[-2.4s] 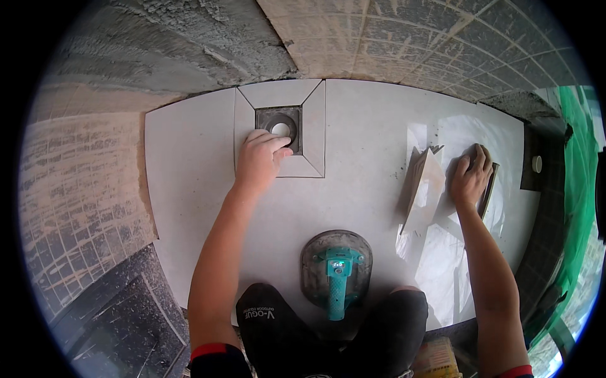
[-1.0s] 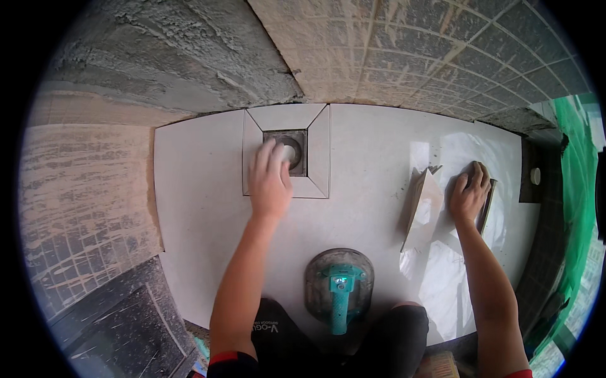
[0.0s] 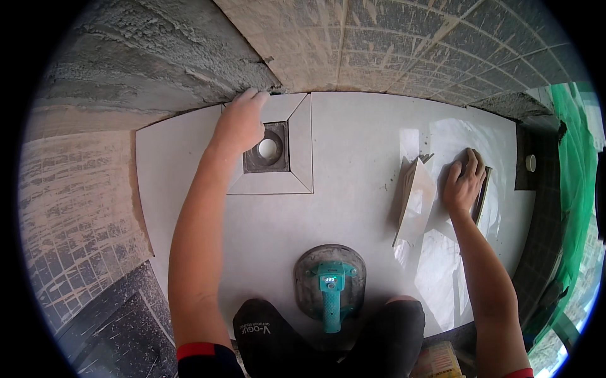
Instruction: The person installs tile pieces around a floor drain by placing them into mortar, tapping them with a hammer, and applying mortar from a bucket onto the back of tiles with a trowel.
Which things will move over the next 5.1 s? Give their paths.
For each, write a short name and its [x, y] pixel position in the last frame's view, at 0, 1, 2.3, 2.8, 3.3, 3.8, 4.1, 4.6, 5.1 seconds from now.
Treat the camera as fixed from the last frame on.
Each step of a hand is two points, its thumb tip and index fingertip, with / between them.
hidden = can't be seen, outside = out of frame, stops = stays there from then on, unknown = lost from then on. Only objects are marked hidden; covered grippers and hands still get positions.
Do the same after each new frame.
left hand: [256, 120]/[264, 95] [274, 121]/[268, 98] [269, 120]/[268, 98] [264, 123]/[260, 105] [289, 153]/[278, 141] [287, 152]/[280, 141] [285, 153]/[280, 140] stops

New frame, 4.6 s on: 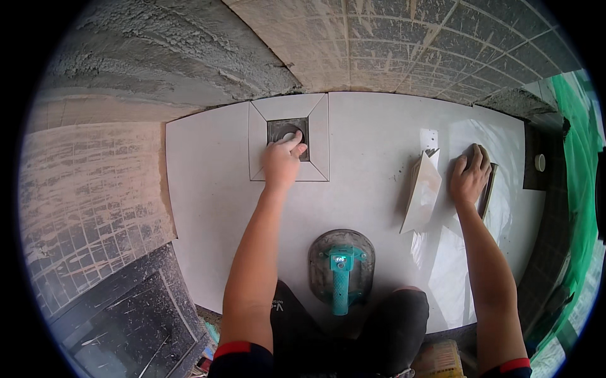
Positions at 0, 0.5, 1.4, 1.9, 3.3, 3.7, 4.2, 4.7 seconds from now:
square metal floor drain: [288, 138] [285, 138] [287, 141] [286, 138] [219, 225] stops
trapezoid white tile piece: [307, 172] [307, 172] [307, 172] [307, 172] [307, 172] [313, 170] [278, 178] outside
left hand: [303, 145]/[299, 134] [302, 146]/[297, 134] [258, 161]/[253, 153] [297, 155]/[288, 140] [265, 182]/[260, 170] [293, 163]/[290, 162] [250, 160]/[253, 164] [253, 322]/[282, 326]

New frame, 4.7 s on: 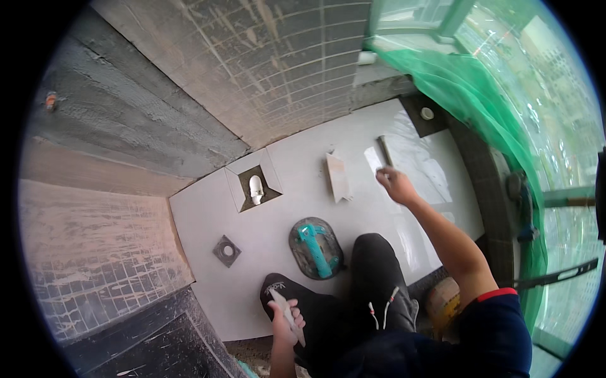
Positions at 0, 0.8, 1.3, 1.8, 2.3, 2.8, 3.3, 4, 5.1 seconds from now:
trapezoid white tile piece: [287, 315] [430, 344] [456, 350] [469, 342] [435, 353] [479, 352] [492, 337] [498, 350] [455, 359]
green-handled trowel: hidden [473, 313] [464, 323] [462, 322] [456, 318] [466, 319] [478, 327] [461, 319] [477, 319]
left hand: [272, 300]/[296, 302] [379, 304]/[378, 306] [404, 314]/[403, 311] [421, 325]/[422, 320] [403, 321]/[411, 325] [427, 322]/[431, 312] [460, 308]/[464, 299] [470, 316]/[477, 309] [438, 314]/[447, 323]
right hand: [382, 174]/[384, 172] [473, 318]/[476, 313] [451, 322]/[453, 319] [452, 322]/[451, 323] [454, 319]/[460, 318] [468, 338]/[470, 335] [466, 364]/[462, 363] [447, 345]/[460, 340] [493, 351]/[490, 353]

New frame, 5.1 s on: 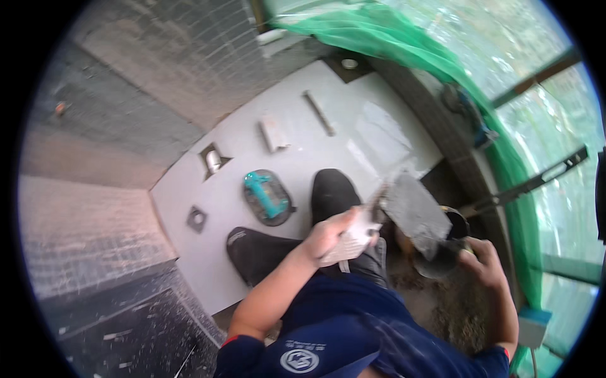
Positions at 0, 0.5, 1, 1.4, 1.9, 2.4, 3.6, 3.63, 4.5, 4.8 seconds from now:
trapezoid white tile piece: [358, 232] [346, 242] [338, 248] [329, 247] [336, 218] [305, 208] [330, 226] [333, 226] [345, 214] [333, 204]
green-handled trowel: [421, 217] [419, 222] [411, 226] [398, 226] [390, 227] [448, 252] [418, 240] [421, 240] [392, 238] [387, 250]
left hand: [350, 205]/[374, 219] [344, 208]/[372, 225] [340, 217]/[364, 228] [317, 217]/[353, 233] [325, 221]/[345, 211] [291, 216]/[301, 183] [313, 222]/[327, 199] [316, 221]/[329, 199] [316, 188]/[353, 186] [304, 180]/[339, 180]
right hand: [461, 252]/[465, 262] [460, 259]/[466, 239] [460, 251]/[469, 245] [446, 257]/[452, 260] [433, 268]/[430, 286] [471, 270]/[459, 288] [411, 249]/[417, 257] [414, 250]/[420, 259] [400, 281]/[412, 270] [412, 273]/[417, 262]

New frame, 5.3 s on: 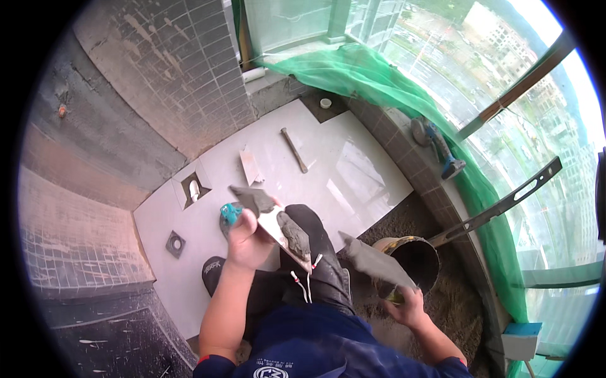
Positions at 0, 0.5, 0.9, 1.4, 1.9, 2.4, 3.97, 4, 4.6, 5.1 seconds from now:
trapezoid white tile piece: [274, 224] [279, 217] [270, 208] [259, 204] [281, 218] [268, 228] [263, 214] [261, 215] [200, 231] [208, 250]
green-handled trowel: [379, 266] [349, 242] [342, 247] [341, 249] [370, 232] [346, 238] [294, 286] [295, 285] [430, 274] [363, 223]
left hand: [242, 212]/[272, 197] [285, 232]/[265, 195] [273, 228]/[249, 196] [258, 224]/[240, 194] [277, 235]/[262, 201] [259, 246]/[255, 210] [258, 225]/[246, 202] [255, 224]/[244, 200] [182, 227]/[202, 213] [186, 241]/[209, 228]
right hand: [384, 302]/[390, 289] [394, 291]/[377, 302] [382, 295]/[372, 307] [383, 292]/[377, 304] [396, 280]/[382, 293] [384, 291]/[387, 301] [378, 297]/[360, 317] [383, 297]/[364, 318] [435, 305]/[445, 305] [366, 236]/[371, 253]

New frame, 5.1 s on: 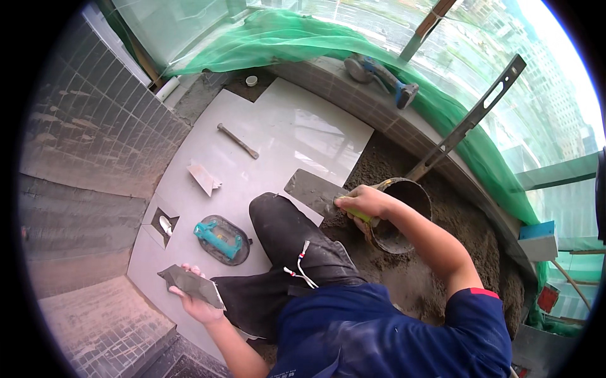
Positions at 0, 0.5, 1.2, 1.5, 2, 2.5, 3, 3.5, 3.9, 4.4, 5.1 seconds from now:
trapezoid white tile piece: [193, 285] [193, 295] [176, 287] [160, 282] [172, 230] [173, 228] [175, 228] [169, 231] stops
green-handled trowel: [323, 196] [313, 198] [412, 223] [403, 236] [326, 215] hidden hidden hidden hidden hidden hidden
small hammer: [238, 141] [238, 141] [238, 141] [238, 141] [238, 141] [238, 141] [238, 141] [238, 141] [238, 141] [233, 140] [208, 158]
left hand: [170, 288]/[182, 264] [172, 299]/[183, 276] [165, 295]/[172, 272] [158, 280]/[158, 273] [177, 238]/[168, 230] [177, 236]/[171, 227] [179, 234]/[173, 225] [190, 223]/[170, 223] [189, 222]/[169, 224] [189, 223]/[169, 225] [191, 232]/[171, 232]
right hand: [337, 201]/[350, 215] [328, 201]/[342, 211] [442, 241]/[450, 238] [419, 247]/[423, 242] [228, 228]/[230, 225] [224, 227]/[227, 226] [224, 226]/[229, 226] [223, 225]/[229, 227] [225, 227]/[231, 228] [235, 157]/[241, 155] [214, 178]/[220, 179]

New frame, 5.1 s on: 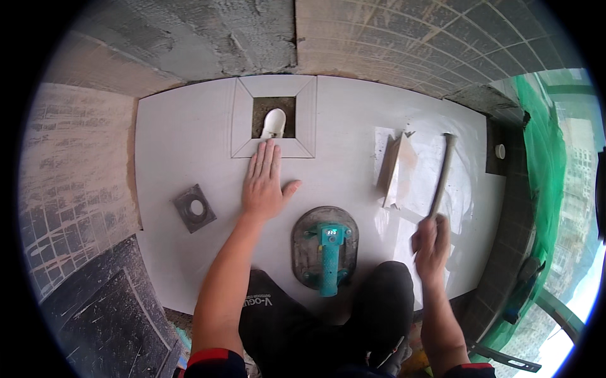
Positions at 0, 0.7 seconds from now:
small hammer: [441, 181] [304, 179]
right hand: [427, 219]/[421, 219] [314, 219]/[315, 194]

